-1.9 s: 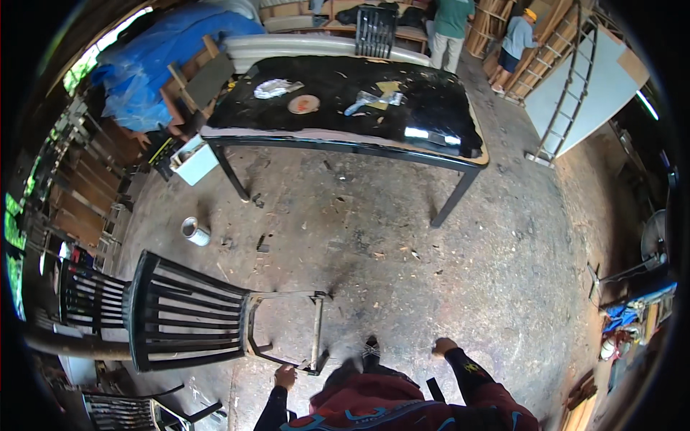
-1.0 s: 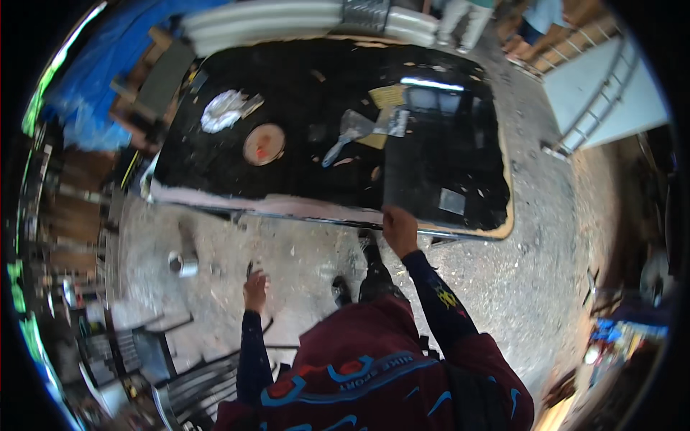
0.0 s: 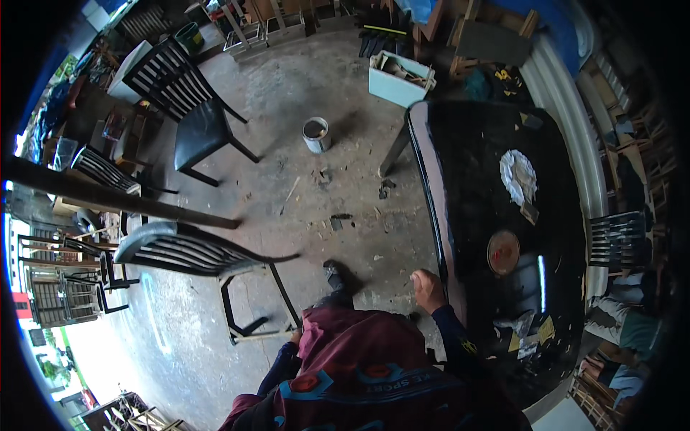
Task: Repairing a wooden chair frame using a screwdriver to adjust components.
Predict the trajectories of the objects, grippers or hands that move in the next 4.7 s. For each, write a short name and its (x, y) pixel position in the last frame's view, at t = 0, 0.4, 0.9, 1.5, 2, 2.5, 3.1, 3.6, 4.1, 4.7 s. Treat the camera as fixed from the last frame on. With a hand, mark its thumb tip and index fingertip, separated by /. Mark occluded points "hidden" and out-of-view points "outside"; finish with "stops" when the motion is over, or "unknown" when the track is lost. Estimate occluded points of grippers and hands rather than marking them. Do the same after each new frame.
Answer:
black slat-back wooden chair frame without seat: (229, 264) (229, 264) (229, 264) (229, 264) (229, 264) (229, 264) (229, 264) (229, 264) (219, 271) (222, 326)
left hand: (311, 335)/(308, 331) (275, 274)/(276, 274) (245, 195)/(248, 197) (254, 147)/(257, 147) (260, 153)/(262, 154) (255, 187)/(255, 187) (245, 184)/(248, 185) (243, 195)/(246, 198) (243, 265)/(246, 278) (274, 370)/(263, 375)
right hand: (414, 275)/(415, 278) (399, 235)/(403, 240) (382, 106)/(389, 112) (414, 106)/(415, 103) (414, 108)/(414, 105) (398, 118)/(400, 121) (337, 96)/(340, 97) (171, 47)/(167, 39) (164, 148)/(160, 154) (127, 346)/(144, 346)

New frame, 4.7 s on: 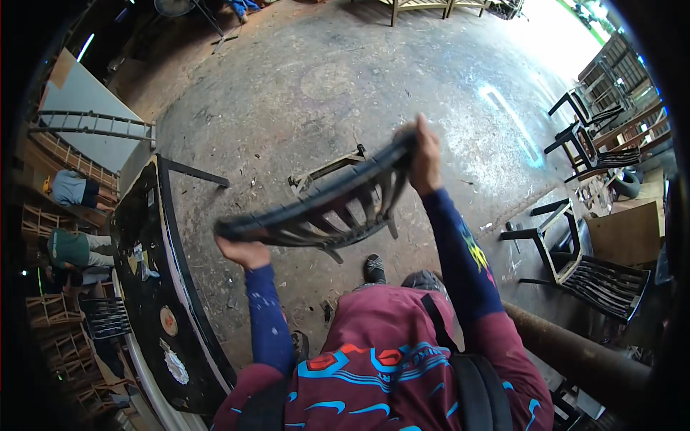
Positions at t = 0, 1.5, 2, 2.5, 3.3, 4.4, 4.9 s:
black slat-back wooden chair frame without seat: (340, 210) (314, 160) stops
long screwdriver with blue-grey handle: (515, 238) (515, 238) (515, 238) (515, 238) (517, 208) (400, 75) (302, 99)
left hand: (214, 237)/(225, 221) (292, 234)/(289, 236) (445, 85)/(443, 88) (540, 113)/(537, 115) (554, 143)/(549, 142) (415, 151)/(414, 160) (338, 152)/(338, 157)
right hand: (429, 119)/(402, 140) (428, 131)/(429, 134) (532, 174)/(529, 177) (515, 206)/(511, 205) (507, 198)/(502, 202) (409, 80)/(403, 84) (312, 104)/(306, 101)

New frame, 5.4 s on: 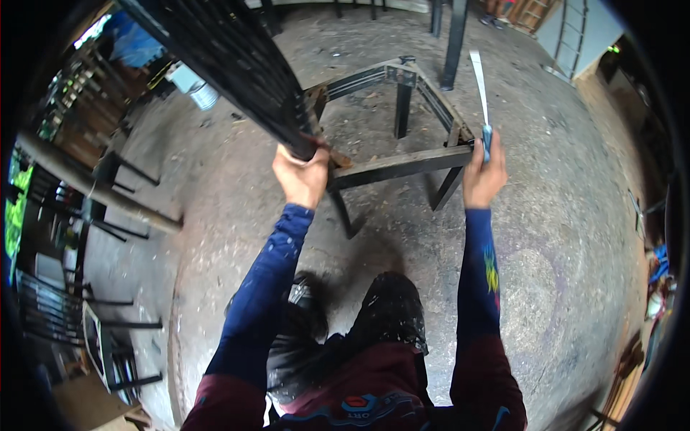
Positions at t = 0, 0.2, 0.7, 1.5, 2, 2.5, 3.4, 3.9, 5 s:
long screwdriver with blue-grey handle: (485, 113) (389, 222) (360, 226) (353, 229) (349, 220) (368, 229) (363, 225) (333, 233) (343, 240)
left hand: (321, 147)/(313, 140) (319, 146)/(314, 139) (320, 146)/(316, 141) (320, 143)/(312, 135) (320, 142)/(312, 136) (324, 141)/(319, 141) (323, 142)/(314, 138) (333, 199)/(346, 197) (354, 210)/(368, 206)
right hand: (478, 147)/(487, 135) (404, 249)/(411, 230) (370, 259)/(373, 239) (371, 257)/(367, 248) (358, 257)/(360, 237) (381, 255)/(376, 232) (372, 252)/(371, 237) (451, 137)/(391, 160) (532, 46)/(438, 46)

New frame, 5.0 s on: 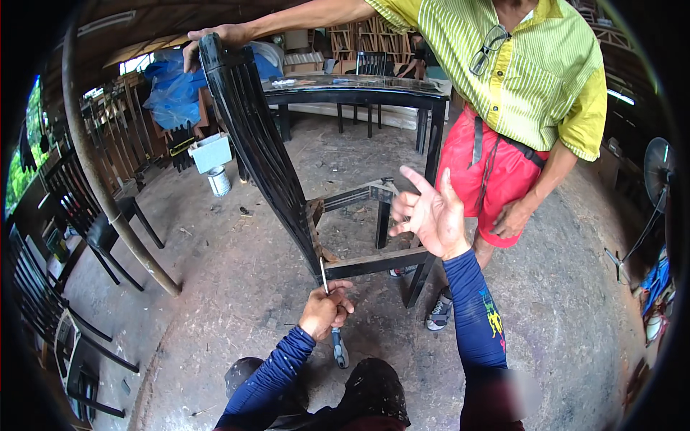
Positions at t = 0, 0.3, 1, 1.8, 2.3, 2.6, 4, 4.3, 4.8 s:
black slat-back wooden chair frame without seat: (304, 221) (304, 221) (304, 221) (304, 221) (304, 221) (304, 221) (313, 231) stops
long screwdriver with blue-grey handle: (331, 312) (335, 312) (330, 309) (341, 309) (343, 317) (347, 329) (344, 308) stops
left hand: (341, 288)/(351, 286) (346, 288)/(355, 285) (342, 288)/(351, 284) (345, 278)/(353, 277) (319, 261)/(335, 271) (288, 243)/(292, 248) (314, 236)/(309, 229) stops
right hand: (451, 168)/(397, 178) (436, 173)/(396, 182) (392, 239)/(391, 224) (347, 337)/(343, 345) (349, 349)/(342, 340) (355, 356)/(360, 338) (348, 323)/(349, 310) (357, 321)/(350, 311) (352, 321)/(349, 311)

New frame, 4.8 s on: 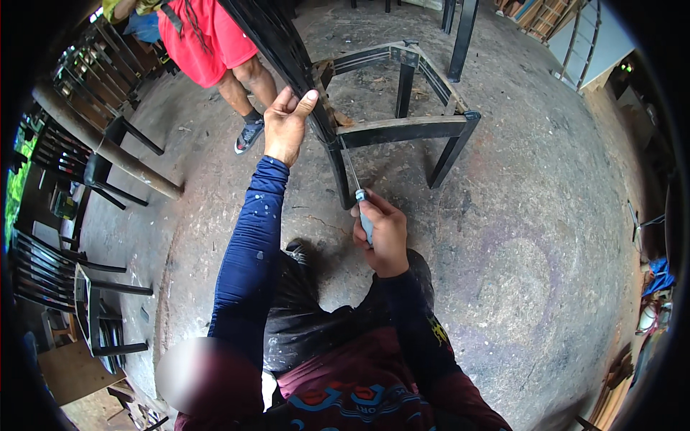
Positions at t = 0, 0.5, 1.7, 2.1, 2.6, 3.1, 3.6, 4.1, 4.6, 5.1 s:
black slat-back wooden chair frame without seat: (315, 88) (312, 86) (310, 90) (312, 90) (312, 90) (312, 90) (312, 90) (303, 93) (300, 84) (303, 96)
long screwdriver with blue-grey handle: (357, 186) (356, 182) (369, 197) (338, 199) (303, 251) (319, 208) (316, 147) (134, 106) stops
left hand: (315, 92)/(312, 86) (317, 93)/(314, 85) (324, 116)/(312, 110) (342, 159)/(331, 144) (334, 175)/(342, 164) (314, 295)/(311, 286) (335, 299)/(338, 291) (326, 290)/(328, 273) (337, 284)/(343, 264) (349, 328)/(370, 306)
right hand: (366, 203)/(363, 189) (382, 202)/(372, 195) (376, 222)/(379, 202) (346, 225)/(352, 205) (320, 253)/(319, 242) (307, 252)/(310, 234) (315, 219)/(318, 210) (472, 115)/(467, 116) (360, 230)/(378, 217) (491, 130)/(489, 136)

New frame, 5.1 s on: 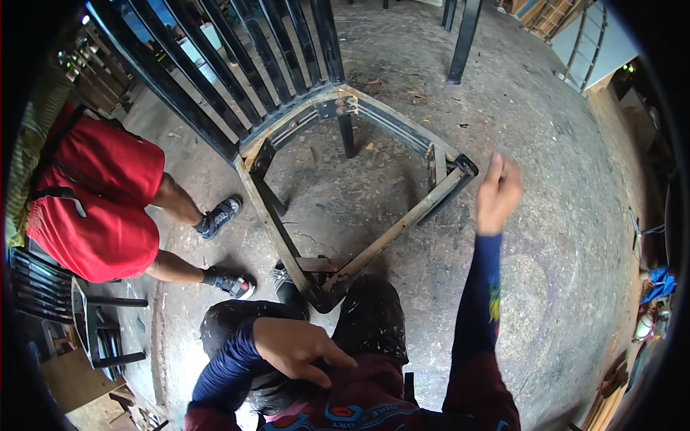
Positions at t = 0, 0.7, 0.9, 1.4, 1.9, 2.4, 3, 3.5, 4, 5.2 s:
black slat-back wooden chair frame without seat: (282, 116) (287, 107) (284, 110) (273, 109) (281, 106) (285, 103) (290, 106) (280, 109) (276, 103) (290, 94)
left hand: (331, 374)/(354, 351) (423, 173)/(426, 169) (428, 172)/(429, 166) (431, 172)/(424, 173) (426, 170)/(427, 167) (423, 164)/(423, 164) (414, 168)/(420, 160) (378, 188)/(386, 177) (404, 194)/(407, 180) (271, 146)/(266, 144)
right hand: (497, 157)/(493, 162) (467, 146)/(459, 146) (469, 148)/(460, 149) (471, 146)/(462, 148) (469, 148)/(460, 150) (460, 145)/(452, 144) (416, 222)/(412, 212) (390, 216)/(405, 202) (411, 180)/(420, 171) (406, 182)/(426, 175)

